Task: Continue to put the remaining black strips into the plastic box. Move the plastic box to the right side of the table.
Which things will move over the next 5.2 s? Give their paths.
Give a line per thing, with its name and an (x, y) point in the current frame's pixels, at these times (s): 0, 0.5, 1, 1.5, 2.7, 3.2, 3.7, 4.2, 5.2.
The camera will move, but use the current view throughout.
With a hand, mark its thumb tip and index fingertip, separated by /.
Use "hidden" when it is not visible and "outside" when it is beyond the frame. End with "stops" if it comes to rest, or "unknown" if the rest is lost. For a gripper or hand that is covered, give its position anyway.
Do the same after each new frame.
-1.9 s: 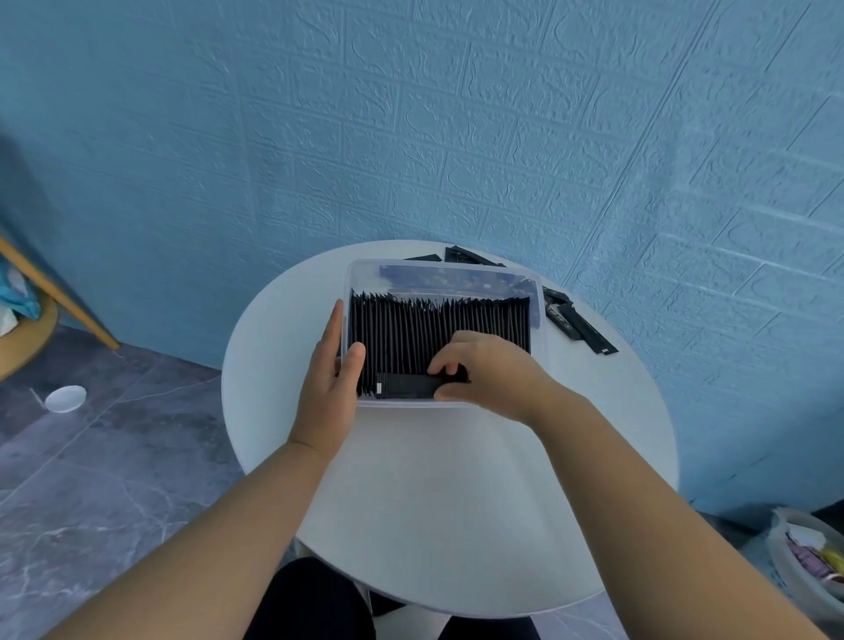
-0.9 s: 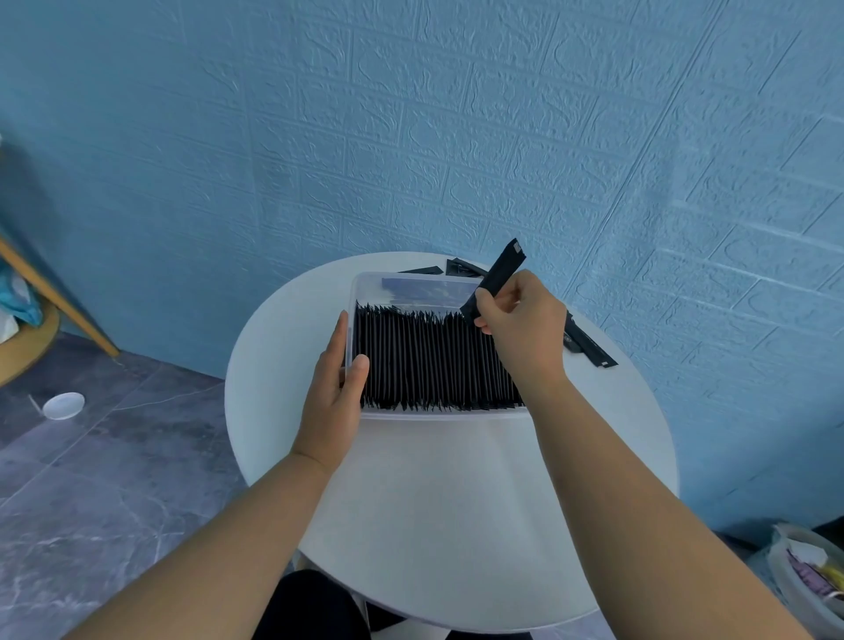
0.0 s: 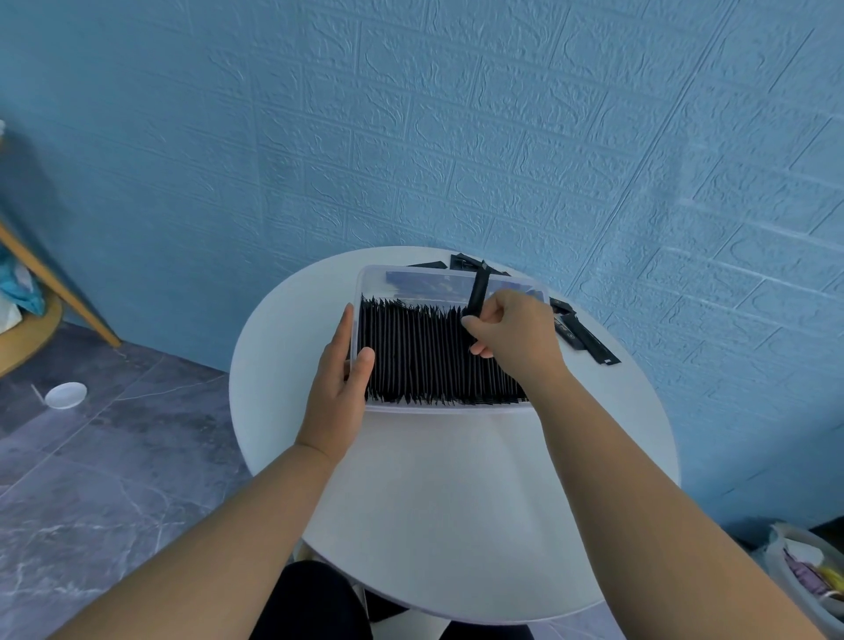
clear plastic box: (451, 339) (452, 340) (451, 343) (449, 343) (450, 346) (429, 345) (370, 351) (309, 350) (267, 339)
black coffee sachet: (476, 301) (469, 322) (465, 346) hidden hidden hidden hidden hidden hidden
left hand: (367, 347)/(351, 306) (366, 348)/(351, 306) (367, 348)/(352, 307) (368, 348)/(352, 307) (367, 351)/(353, 309) (338, 342)/(326, 302) (458, 440)/(455, 421) (349, 443)/(343, 440) (331, 386)/(338, 385)
right hand: (471, 320)/(482, 326) (461, 325)/(469, 274) (464, 333)/(462, 299) (458, 344)/(466, 303) (463, 390)/(471, 376) (531, 373)/(525, 344) (469, 389)/(466, 377) (408, 361)/(412, 347) (429, 385)/(432, 352)

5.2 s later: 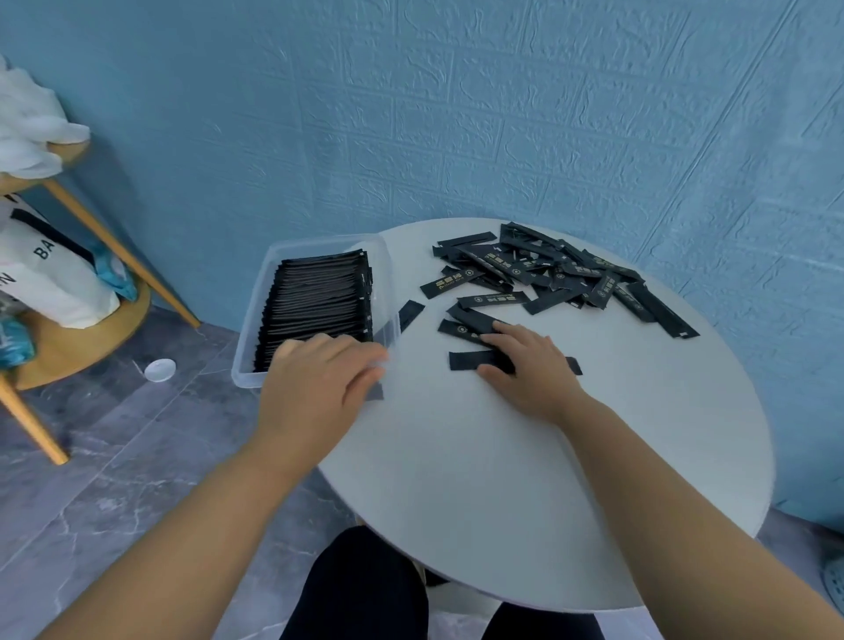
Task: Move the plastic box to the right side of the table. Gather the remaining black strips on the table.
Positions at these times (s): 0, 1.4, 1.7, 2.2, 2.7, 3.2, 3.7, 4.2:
clear plastic box: (318, 317) (353, 322) stops
pile of black coffee sachets: (541, 274) (541, 274) (542, 265) (552, 271) (544, 292) (534, 334) (549, 328) (571, 357)
left hand: (377, 363)/(384, 361) (543, 373)/(538, 344) (525, 322)/(504, 292) (521, 267)/(500, 242) (512, 271)/(503, 259) (483, 243)/(462, 226) (515, 255)/(506, 236) (541, 282)/(540, 271)
right hand: (479, 361)/(482, 327) (591, 320)/(613, 295) (611, 292)/(630, 276) (594, 266)/(605, 246) (574, 286)/(564, 263) (534, 245)/(535, 227) (555, 266)/(542, 243) (585, 290)/(575, 259)

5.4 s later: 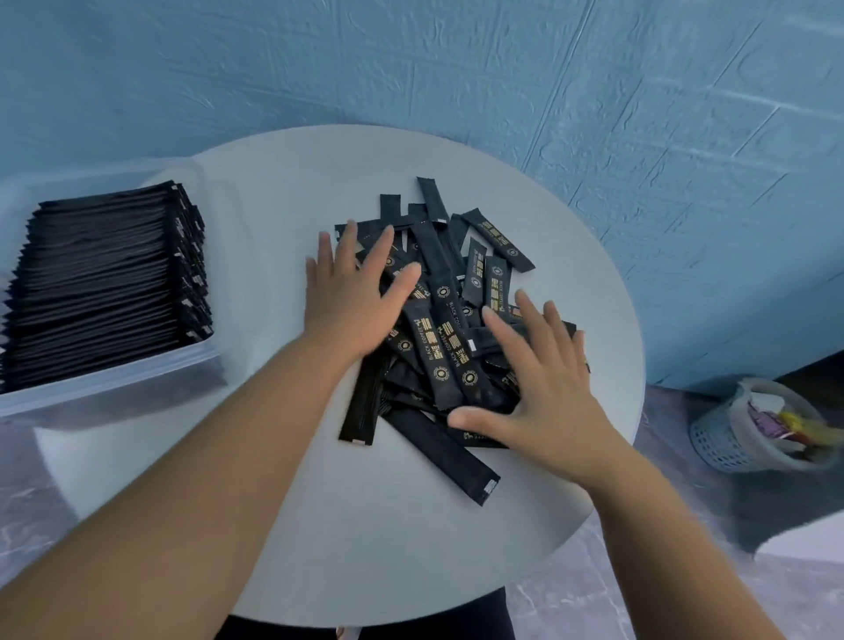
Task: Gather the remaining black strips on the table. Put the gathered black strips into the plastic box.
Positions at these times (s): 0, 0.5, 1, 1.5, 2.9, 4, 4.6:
clear plastic box: (108, 284) (108, 284) (108, 284) (108, 284) (108, 284) (217, 272) (227, 230)
pile of black coffee sachets: (442, 330) (465, 316) (470, 327) (474, 335) (471, 386) (414, 353) (414, 353)
left hand: (414, 262)/(388, 222) (427, 213)/(418, 191) (463, 211)/(460, 189) (459, 250)/(458, 224) (269, 400)/(287, 367) (268, 412)/(261, 323) (50, 239)/outside
right hand: (453, 419)/(482, 300) (508, 358)/(507, 287) (473, 274)/(483, 238) (534, 291)/(545, 257) (360, 381)/(358, 340) (302, 288)/(319, 320) (338, 225)/(340, 197)

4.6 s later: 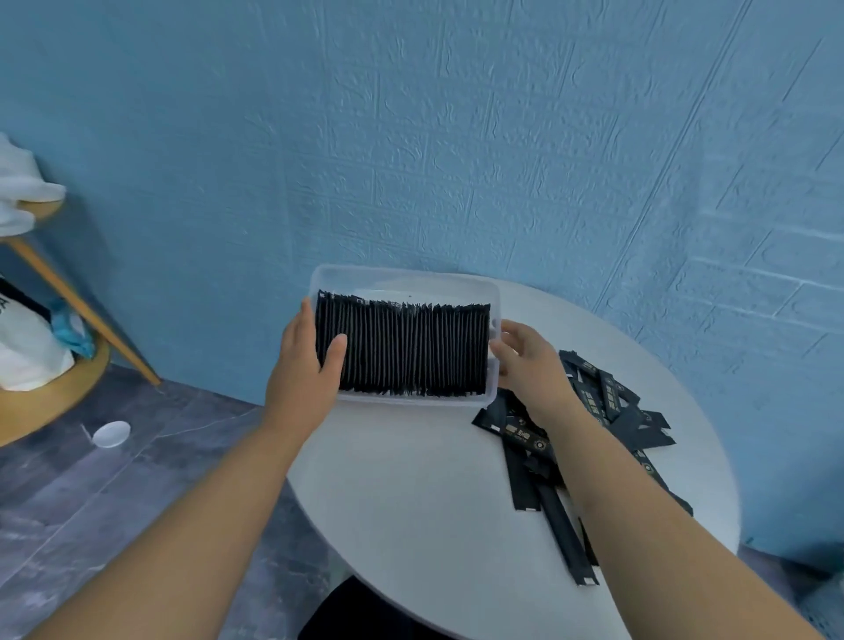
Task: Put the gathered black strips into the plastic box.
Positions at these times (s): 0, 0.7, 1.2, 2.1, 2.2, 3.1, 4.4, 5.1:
clear plastic box: (404, 338) (444, 328) (447, 329) (449, 327) (451, 325) (455, 326) (468, 332) (466, 331)
pile of black coffee sachets: (587, 422) (587, 422) (587, 422) (569, 433) (567, 433) (540, 426) stops
black coffee sachet: hidden hidden hidden hidden hidden (590, 410) (491, 268) (474, 299)
left hand: (337, 332)/(301, 293) (374, 329)/(361, 292) (373, 330)/(368, 294) (375, 332)/(365, 294) (379, 332)/(369, 295) (388, 338)/(374, 302) (394, 337)/(381, 300) (393, 337)/(382, 300)
right hand: (493, 339)/(490, 322) (526, 326)/(529, 303) (445, 381)/(449, 336) (520, 459)/(538, 406) (509, 459)/(524, 405) (562, 411)/(558, 413) (490, 264)/(500, 264) (472, 297)/(485, 302)

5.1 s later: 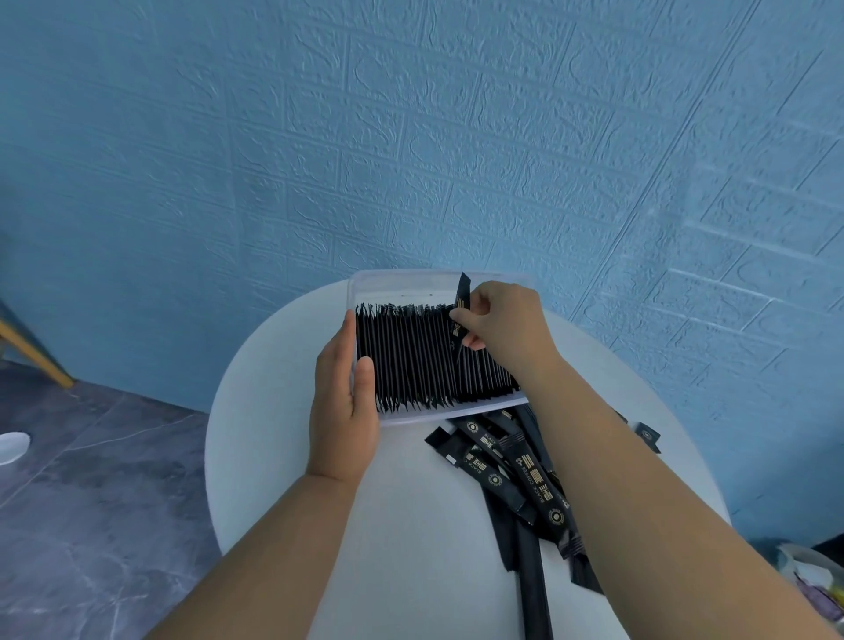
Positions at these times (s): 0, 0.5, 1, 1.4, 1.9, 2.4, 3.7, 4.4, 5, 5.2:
pile of black coffee sachets: (533, 475) (533, 475) (533, 475) (533, 475) (533, 475) (533, 475) (533, 475) (580, 490) (574, 492) (569, 485)
black coffee sachet: (460, 313) (459, 324) (456, 346) (454, 354) hidden hidden hidden hidden hidden hidden
right hand: (457, 309)/(474, 317) (453, 323)/(458, 279) (449, 334)/(447, 293) (447, 341)/(444, 298) (450, 381)/(468, 322) (455, 417)/(481, 344) (418, 402)/(443, 379) (573, 555)/(606, 487) (513, 498)/(543, 434) (535, 505)/(539, 481)

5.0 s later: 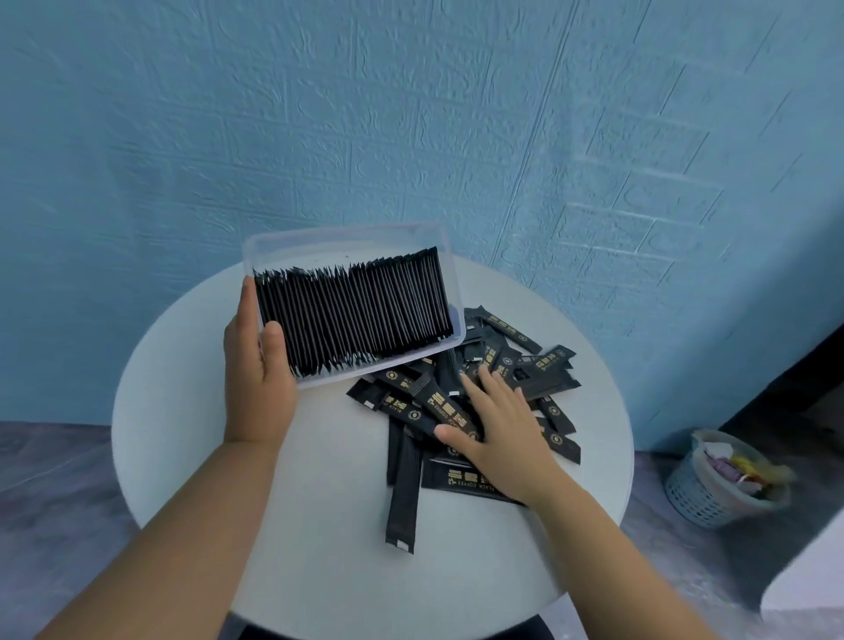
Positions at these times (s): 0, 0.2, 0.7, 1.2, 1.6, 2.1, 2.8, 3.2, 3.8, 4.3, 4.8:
pile of black coffee sachets: (475, 400) (472, 395) (462, 413) (458, 411) (468, 401) (472, 393) stops
black coffee sachet with gold print: hidden hidden hidden hidden hidden (435, 423) (447, 380) (425, 296) (336, 461) (336, 461) (329, 451)
black coffee sachet: hidden hidden hidden hidden hidden hidden (468, 357) (442, 366) (403, 414) (355, 428) (364, 435)
black coffee sachet with gold print: hidden hidden hidden hidden hidden (349, 406) (323, 443) stops
right hand: (433, 422)/(459, 363) (456, 425)/(460, 405) (388, 456)/(415, 394) (382, 454)/(411, 377) (406, 433)/(411, 379) (409, 420)/(401, 398) (446, 357)/(435, 355) (429, 311)/(423, 315) (364, 382)/(374, 334) (321, 448)/(313, 377) (325, 470)/(337, 383)

